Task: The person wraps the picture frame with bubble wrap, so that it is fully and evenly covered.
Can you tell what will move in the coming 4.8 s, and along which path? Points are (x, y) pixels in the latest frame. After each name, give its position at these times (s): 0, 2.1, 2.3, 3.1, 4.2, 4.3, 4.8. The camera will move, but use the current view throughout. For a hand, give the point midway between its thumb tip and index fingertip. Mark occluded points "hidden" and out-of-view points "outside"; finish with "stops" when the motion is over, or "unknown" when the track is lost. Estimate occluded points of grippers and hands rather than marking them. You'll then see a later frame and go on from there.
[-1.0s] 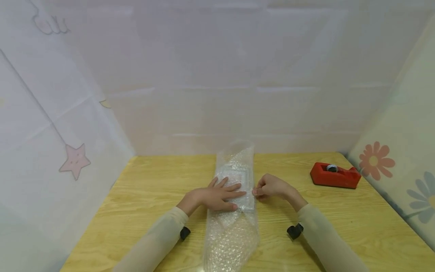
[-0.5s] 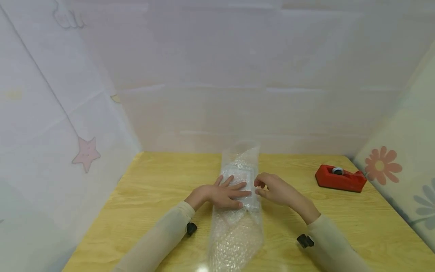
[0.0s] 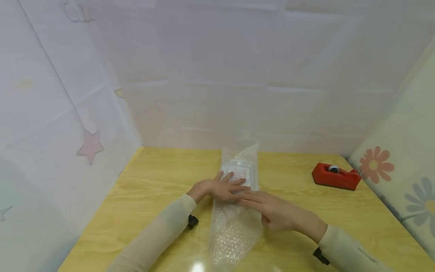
bubble wrap with picture frame inside: (238, 198) (239, 182) (239, 182) (243, 181) stops
right hand: (246, 208) (237, 192) (238, 184) (242, 170) stops

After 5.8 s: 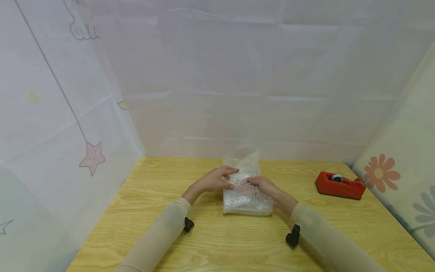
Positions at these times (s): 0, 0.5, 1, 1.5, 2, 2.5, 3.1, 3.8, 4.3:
bubble wrap with picture frame inside: (245, 188) (245, 187) (246, 187) (246, 187) (246, 187) (246, 187) (247, 188) (246, 197) (244, 205)
left hand: (231, 178) (232, 179) (232, 179) (232, 179) (236, 181) (236, 185) (236, 186) (234, 197) (232, 208)
right hand: (240, 182) (247, 179) (255, 195) (253, 187) (251, 190) (251, 192) (255, 170) (252, 160) (251, 158)

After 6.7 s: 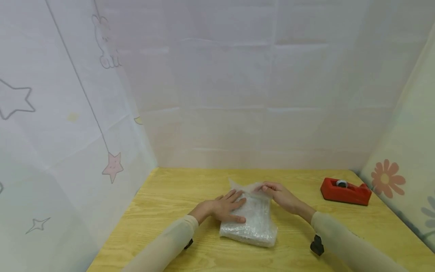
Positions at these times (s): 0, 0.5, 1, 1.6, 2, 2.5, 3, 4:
bubble wrap with picture frame inside: (251, 216) (250, 218) (249, 219) (248, 218) (248, 218) (248, 217) (249, 217) (249, 197)
left hand: (240, 209) (238, 204) (238, 197) (241, 203) (240, 205) (241, 206) (242, 206) (241, 189)
right hand: (254, 189) (255, 190) (255, 194) (249, 203) (248, 206) (248, 209) (247, 211) (310, 181)

